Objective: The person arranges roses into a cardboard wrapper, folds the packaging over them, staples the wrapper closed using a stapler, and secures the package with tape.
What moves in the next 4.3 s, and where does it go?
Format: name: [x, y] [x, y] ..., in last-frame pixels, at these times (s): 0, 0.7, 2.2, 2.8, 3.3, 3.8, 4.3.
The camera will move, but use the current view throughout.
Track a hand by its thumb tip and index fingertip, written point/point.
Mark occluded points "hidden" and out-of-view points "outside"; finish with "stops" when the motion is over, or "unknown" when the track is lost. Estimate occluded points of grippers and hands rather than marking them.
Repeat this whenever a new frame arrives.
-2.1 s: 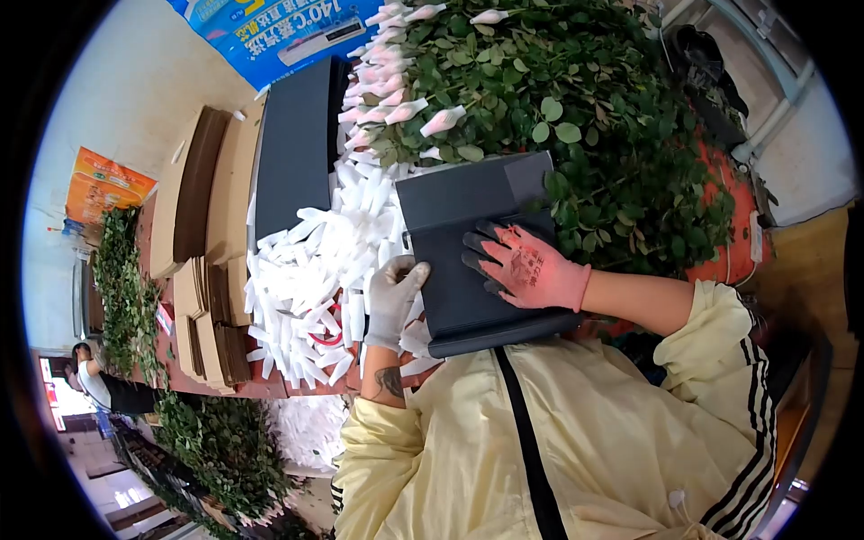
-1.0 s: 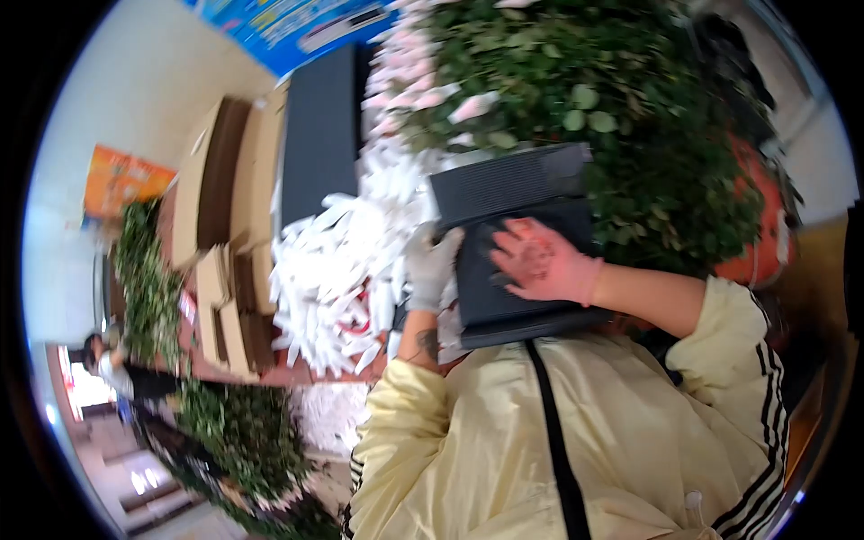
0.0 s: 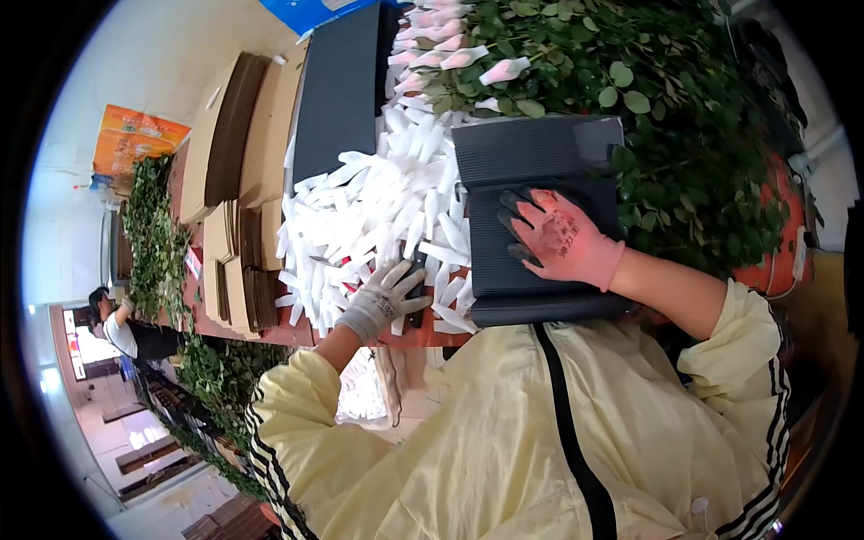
black stapler: [416, 286] [386, 207] [412, 174] [414, 340] [406, 266] [392, 279] [392, 279]
left hand: [408, 306]/[425, 299] [364, 215]/[362, 190] [397, 164]/[387, 151] [459, 343]/[453, 310] [408, 289]/[401, 266] [254, 304]/[227, 311] [240, 305]/[224, 306]
right hand: [526, 246]/[512, 224] [544, 192]/[515, 200] [516, 253]/[512, 235] [525, 253]/[523, 224] [531, 254]/[520, 218] [528, 259]/[512, 214] [528, 259]/[513, 215]

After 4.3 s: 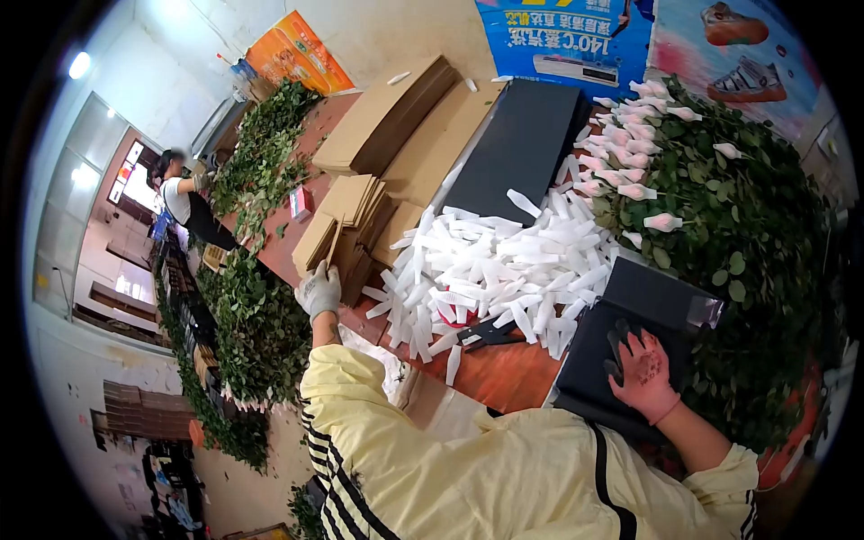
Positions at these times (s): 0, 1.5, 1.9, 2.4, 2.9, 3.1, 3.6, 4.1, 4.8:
black corrugated cardboard wrapper: [632, 344] [630, 348] [637, 350] [646, 346] [639, 358] [638, 368] [633, 371] [622, 359] [620, 357]
small brown cardboard piece: [316, 244] [625, 366] [622, 364] [619, 363] [622, 363] [625, 378] [619, 375] [612, 345] [612, 345]
left hand: [338, 271]/[320, 261] [577, 374]/[564, 335] [581, 388]/[575, 353] [577, 313]/[582, 308] [586, 316]/[587, 318] [587, 309]/[588, 317] [591, 317]/[591, 325] [590, 315]/[591, 322] [587, 308]/[596, 301]
right hand: [611, 376]/[619, 339] [648, 371]/[647, 380] [642, 365]/[644, 372] [644, 371]/[650, 370] [632, 408]/[635, 364] [635, 413]/[644, 375] [632, 410]/[640, 373] [653, 298]/[649, 267] [655, 298]/[640, 271]

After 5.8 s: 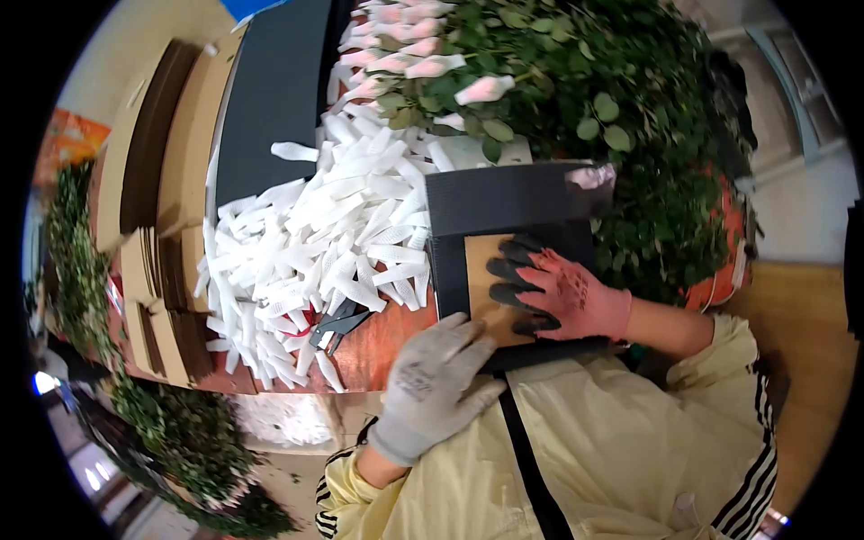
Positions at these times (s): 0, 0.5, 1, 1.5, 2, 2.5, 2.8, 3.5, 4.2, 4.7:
black corrugated cardboard wrapper: [520, 259] [505, 248] [501, 248] [521, 257] stops
small brown cardboard piece: [499, 289] [496, 293] [502, 294] [534, 287] stops
bunch of pink roses in foam nets: hidden hidden hidden [535, 101] hidden outside outside outside outside outside
left hand: [490, 377]/[480, 335] [506, 375]/[505, 337] [515, 383]/[516, 340] [474, 175]/[462, 131] [449, 76]/[449, 52] outside [467, 18]/[448, 6] outside [459, 14]/outside outside
right hand: [533, 338]/[512, 302] [527, 328]/[507, 281] [528, 331]/[507, 292] [530, 77]/[531, 74] unknown

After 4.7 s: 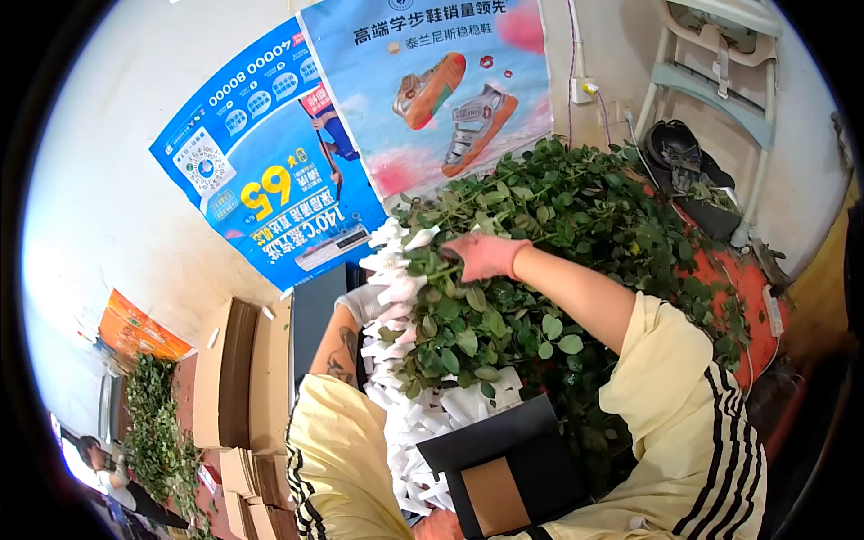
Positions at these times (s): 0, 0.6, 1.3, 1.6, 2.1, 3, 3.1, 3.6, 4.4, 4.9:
bunch of pink roses in foam nets: [443, 259] [451, 225] [725, 59] hidden outside [726, 22] [775, 46] [687, 19] [671, 69] [514, 269]
left hand: [412, 293]/[421, 293] [386, 292]/[387, 285] [451, 318]/[438, 285] [448, 321]/[434, 286] [407, 337]/[396, 307] [404, 356]/[398, 333] [391, 361]/[385, 335] [463, 250]/[437, 177] [410, 345]/[403, 328] [411, 356]/[400, 342]
right hand: [461, 279]/[446, 253] [462, 236]/[457, 208] [718, 69]/[711, 60] unknown

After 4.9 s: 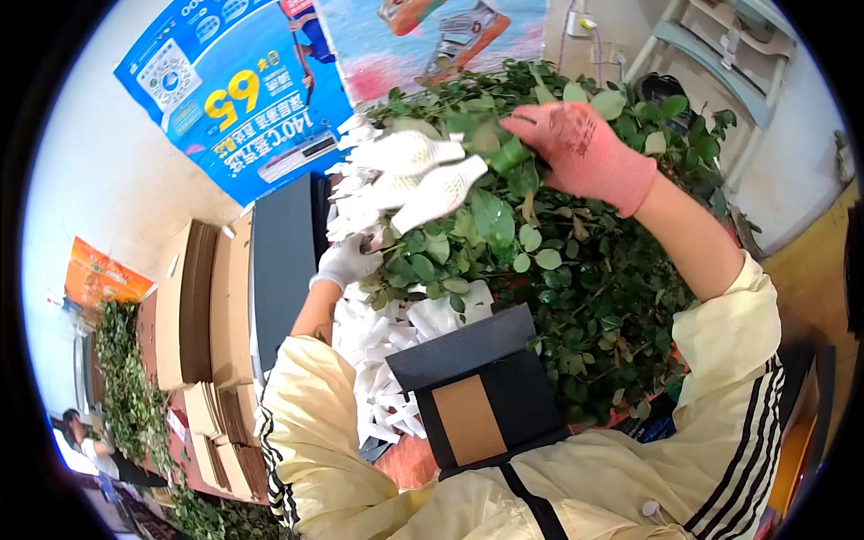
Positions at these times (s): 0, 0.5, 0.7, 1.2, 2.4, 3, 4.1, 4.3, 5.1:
bunch of pink roses in foam nets: [506, 159] [425, 240] [422, 243] [649, 19] hidden hidden [605, 310] [586, 296] [615, 288]
single pink rose in foam net: hidden hidden hidden hidden [430, 179] [288, 199] [313, 269] stops
left hand: [379, 263]/[367, 249] [365, 247]/[375, 251] [358, 235]/[368, 236] [398, 246]/[391, 215] [457, 183]/[440, 183] [364, 177]/[355, 149] [628, 457]/[605, 358] [600, 433]/[547, 334] [685, 422]/[663, 306]
right hand: [534, 156]/[506, 120] [449, 234]/[424, 209] [442, 233]/[422, 218] [652, 24]/[652, 10] unknown

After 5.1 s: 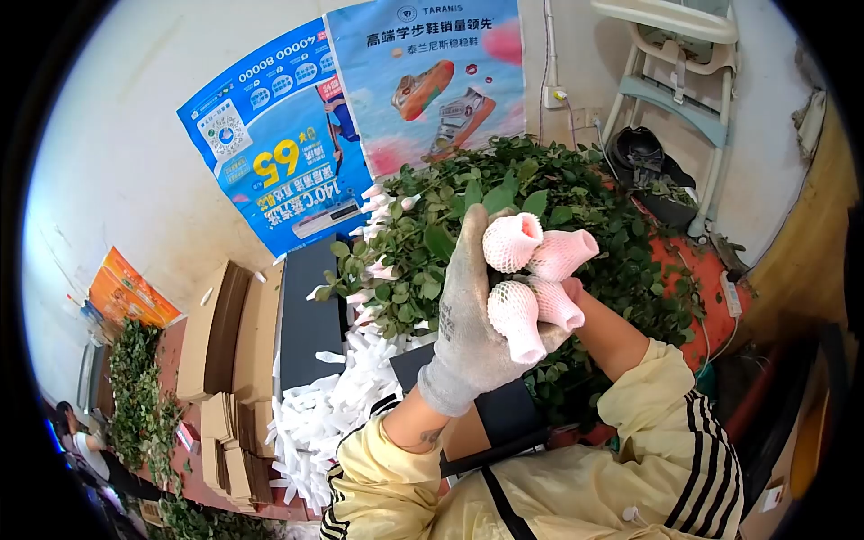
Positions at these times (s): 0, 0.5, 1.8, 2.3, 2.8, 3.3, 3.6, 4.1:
bunch of pink roses in foam nets: [513, 250] [615, 107] [716, 60] [742, 89] [751, 115] [484, 411] [479, 411] [471, 410]
left hand: [567, 312]/[481, 211] [362, 375]/[315, 332] [381, 249]/[370, 227] [388, 210]/[386, 204] [392, 229]/[384, 196] [406, 385]/[407, 365] [447, 437]/[446, 415] [452, 461]/[449, 443]
right hand: [497, 281]/[489, 239] [642, 69]/[646, 40] unknown

